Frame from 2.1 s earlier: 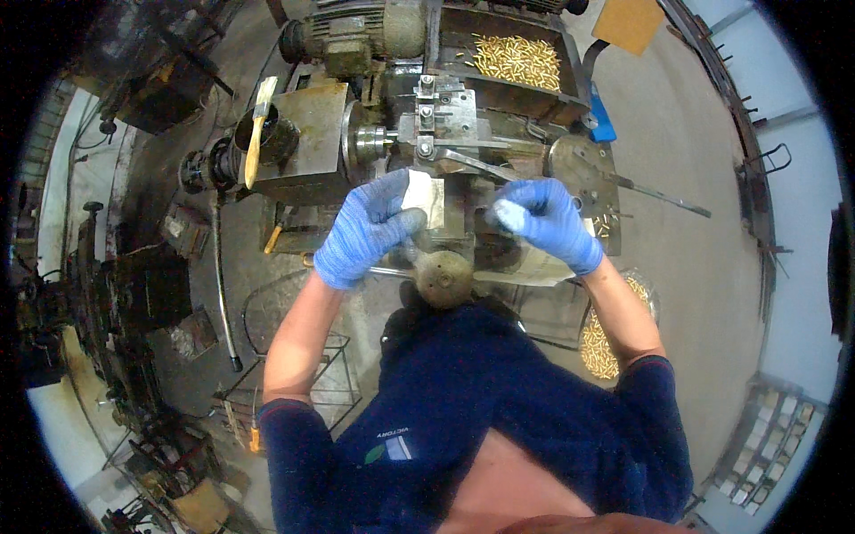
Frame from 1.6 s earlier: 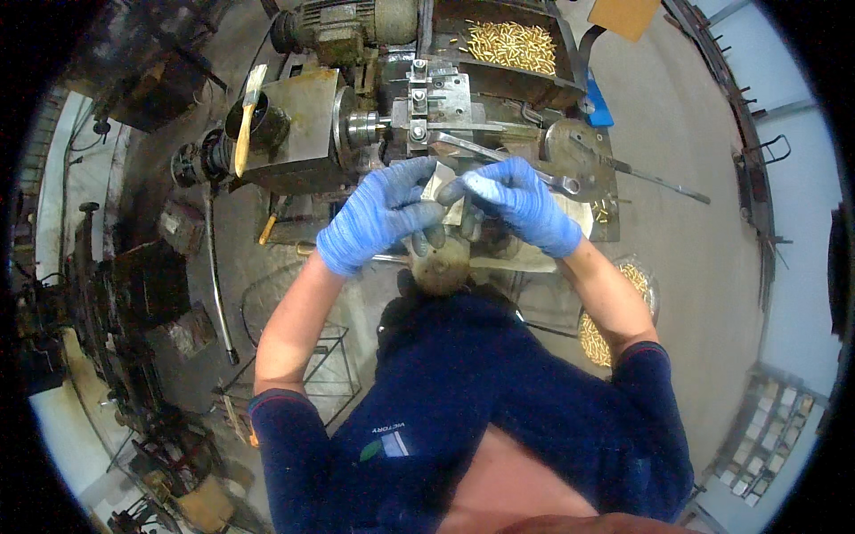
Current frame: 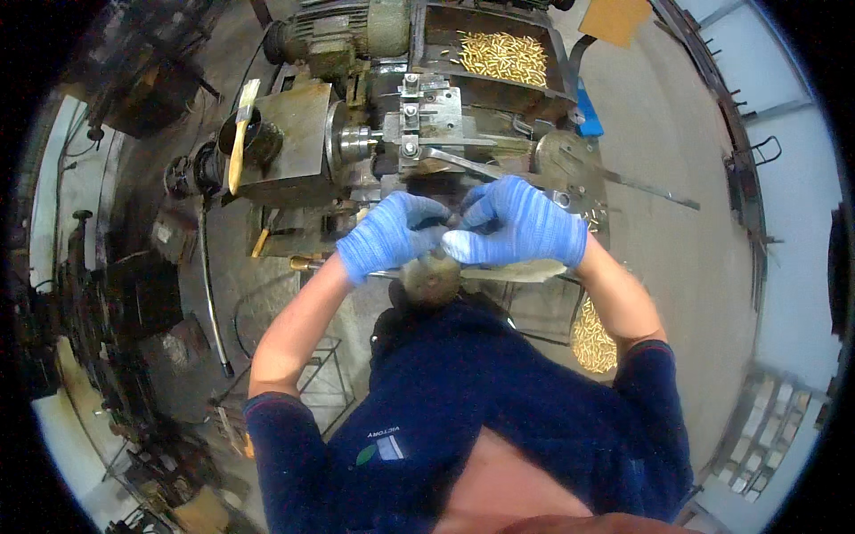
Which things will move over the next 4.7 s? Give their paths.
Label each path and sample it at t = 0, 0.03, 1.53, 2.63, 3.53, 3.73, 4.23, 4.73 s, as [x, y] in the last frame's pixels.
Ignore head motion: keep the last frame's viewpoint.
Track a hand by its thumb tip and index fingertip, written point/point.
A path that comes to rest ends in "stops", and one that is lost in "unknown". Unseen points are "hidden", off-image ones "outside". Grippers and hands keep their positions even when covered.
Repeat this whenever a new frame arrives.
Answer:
folded paper shim: [452, 220] [452, 221] [439, 237] [419, 234] [343, 246] stops
steel ring wrench: [492, 172] [492, 172] [492, 172] [492, 172] [494, 164] [492, 164] [491, 143] [451, 109]
left hand: [449, 238]/[450, 220] [449, 238]/[450, 220] [429, 226]/[430, 225] [400, 232]/[401, 219] [343, 249]/[335, 246] [342, 253]/[334, 250] [339, 251]/[334, 246] [338, 253]/[332, 254]
right hand: [455, 254]/[466, 232] [454, 255]/[464, 233] [475, 200]/[472, 208] [440, 239]/[446, 227] [605, 156]/[580, 146] [602, 151]/[577, 143] [586, 111]/[573, 114] [491, 29]/[482, 39]

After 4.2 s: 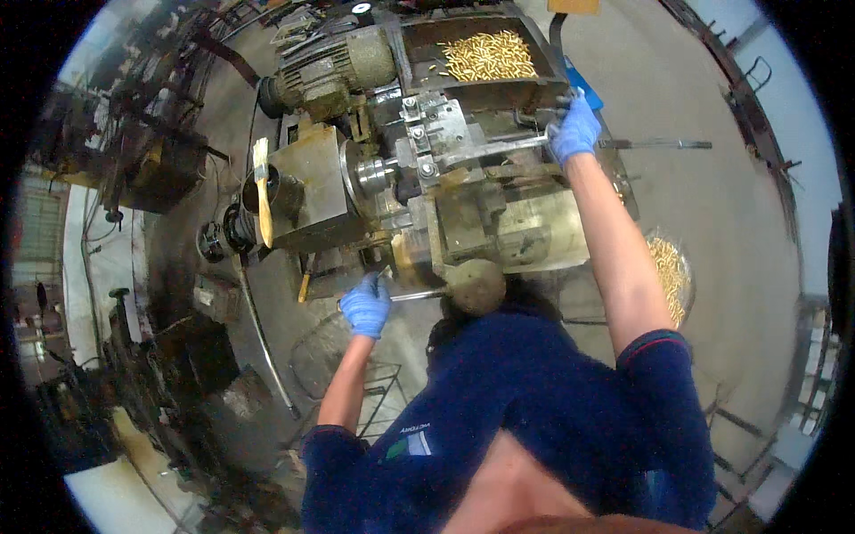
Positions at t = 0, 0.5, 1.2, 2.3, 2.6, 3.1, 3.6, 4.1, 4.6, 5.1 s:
folded paper shim: [383, 274] [381, 278] [369, 290] [408, 219] [443, 183] [468, 171] [502, 126] [481, 147] stops
steel ring wrench: [500, 147] [453, 124] [384, 131] [518, 55] [527, 47] stops
left hand: [381, 283]/[374, 279] [380, 285]/[375, 287] [371, 296]/[365, 296] [393, 230]/[398, 231] [431, 188]/[435, 193] [466, 181]/[470, 183] [403, 187]/[395, 181] [472, 154]/[463, 149] [462, 155]/[455, 150] [465, 148]/[466, 137]
right hand: [579, 92]/[568, 99] [468, 36]/[463, 48] [330, 93]/[329, 111] [542, 37]/[534, 36] [506, 69]/[499, 82] [491, 170]/[476, 172] [516, 114]/[506, 131] [493, 126]/[483, 146] [498, 134]/[486, 147] [517, 121]/[492, 131]

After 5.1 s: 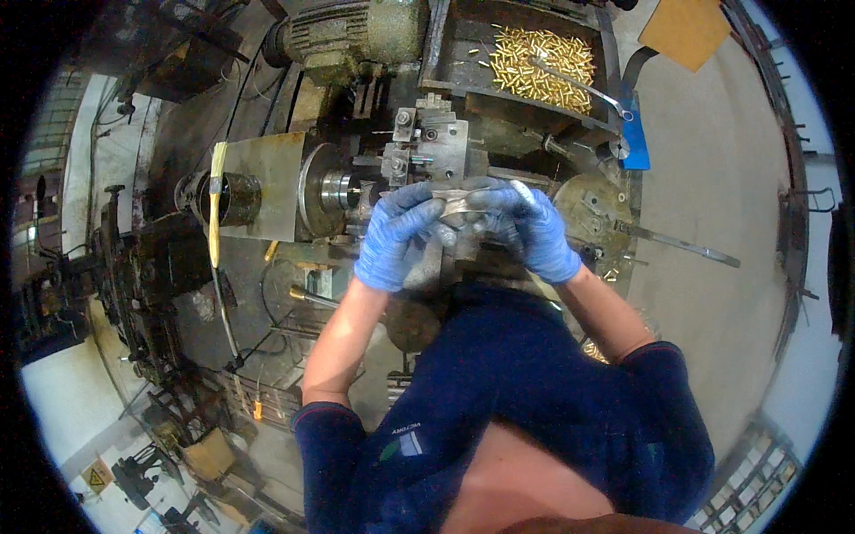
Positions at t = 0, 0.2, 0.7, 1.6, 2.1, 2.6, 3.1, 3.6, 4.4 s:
folded paper shim: [456, 203] [460, 208] [456, 208] [470, 219] [486, 231] [483, 221] [474, 222] [426, 214] [382, 219]
left hand: [435, 207]/[446, 189] [433, 209]/[446, 189] [429, 201]/[443, 189] [470, 224]/[468, 190] [460, 217]/[462, 212] [461, 212]/[465, 208] [457, 215]/[463, 216] [399, 208]/[401, 204] [359, 225]/[360, 216]
right hand: [510, 199]/[477, 195] [528, 195]/[492, 182] [515, 210]/[481, 216] [473, 250]/[481, 231] [480, 222]/[481, 227] [470, 207]/[473, 221] [469, 207]/[494, 235] [462, 207]/[468, 211] [455, 238]/[462, 211]

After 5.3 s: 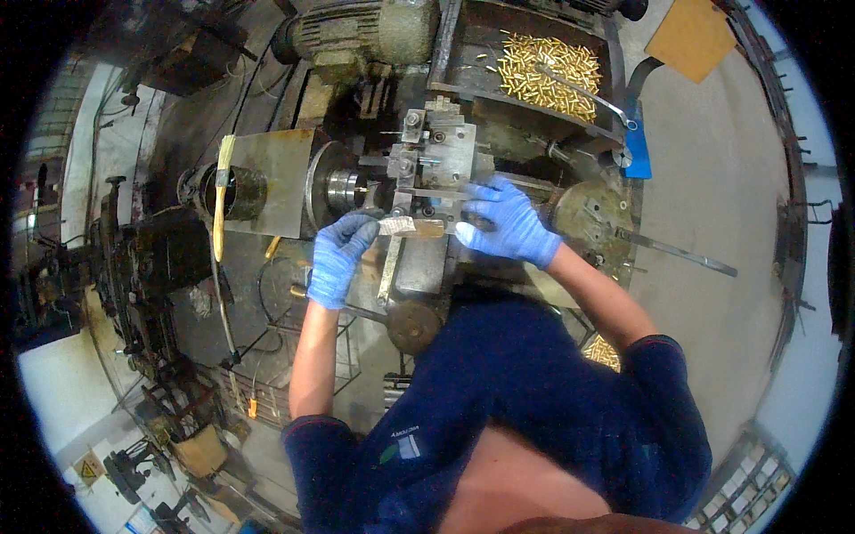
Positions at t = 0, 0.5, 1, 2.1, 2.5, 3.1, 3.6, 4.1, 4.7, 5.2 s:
folded paper shim: [395, 226] [372, 226] [386, 221] [438, 223] [427, 199] stops
flat steel cutting tool bar: [441, 195] [572, 205] [589, 215] [599, 224] stops
left hand: [373, 227]/[376, 219] [351, 231]/[352, 224] [360, 224]/[362, 221] [414, 230]/[415, 232] [388, 212]/[384, 200] [392, 213]/[392, 189] [393, 212]/[395, 190] [391, 210]/[396, 188] [391, 209]/[392, 189] [385, 210]/[387, 188]
right hand: [461, 234]/[468, 208] [582, 244]/[591, 230] [595, 247]/[601, 237] [462, 228]/[456, 227] [436, 198]/[442, 207] [425, 201]/[430, 208] [409, 215]/[424, 205] [431, 213]/[440, 201] [555, 211]/[564, 205] [592, 250]/[611, 249]

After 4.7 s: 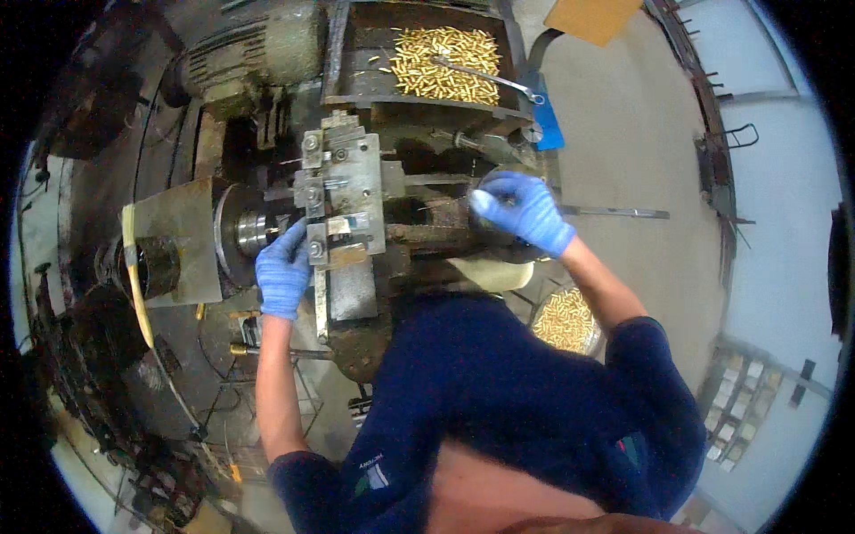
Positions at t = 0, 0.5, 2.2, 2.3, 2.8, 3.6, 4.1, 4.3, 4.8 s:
flat steel cutting tool bar: [521, 204] [520, 202] [380, 225] [375, 222] [364, 223] stops
right hand: [476, 205]/[483, 196] [519, 231]/[538, 225] [415, 244]/[419, 234] [412, 244]/[414, 232] [404, 245]/[407, 231] [394, 246]/[398, 228] [395, 247]/[395, 229] [396, 242]/[397, 226] [396, 241]/[404, 234]

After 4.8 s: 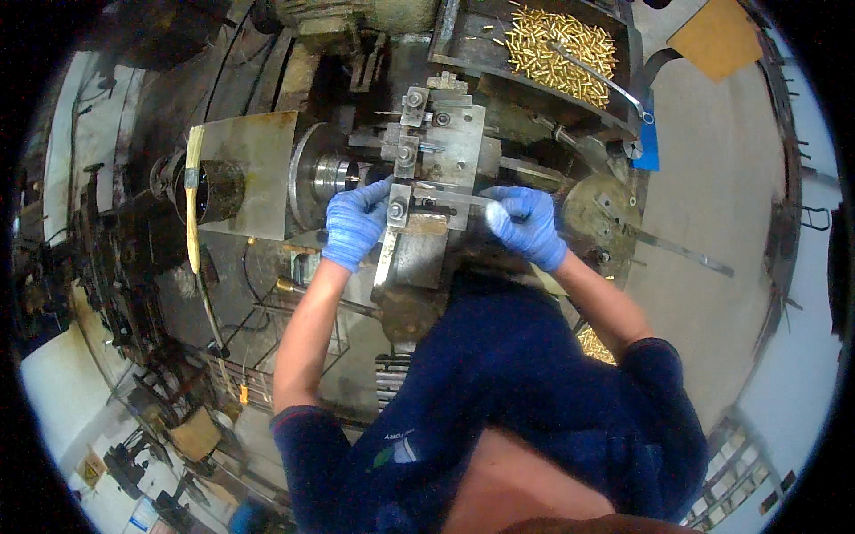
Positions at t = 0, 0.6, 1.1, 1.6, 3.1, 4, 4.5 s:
flat steel cutting tool bar: [448, 196] [446, 196] [444, 196] [444, 197] [440, 196] [435, 191] [422, 191]
left hand: [389, 200]/[387, 183] [385, 220]/[381, 186] [408, 215]/[388, 205] [411, 216]/[382, 207] [412, 210]/[393, 204] [411, 212]/[385, 200] [419, 211]/[400, 198]
right hand: [481, 222]/[488, 215] [476, 219]/[487, 209] [468, 225]/[482, 210] [466, 225]/[482, 214] [464, 216]/[491, 220] [459, 236]/[468, 204] [435, 231]/[434, 202]

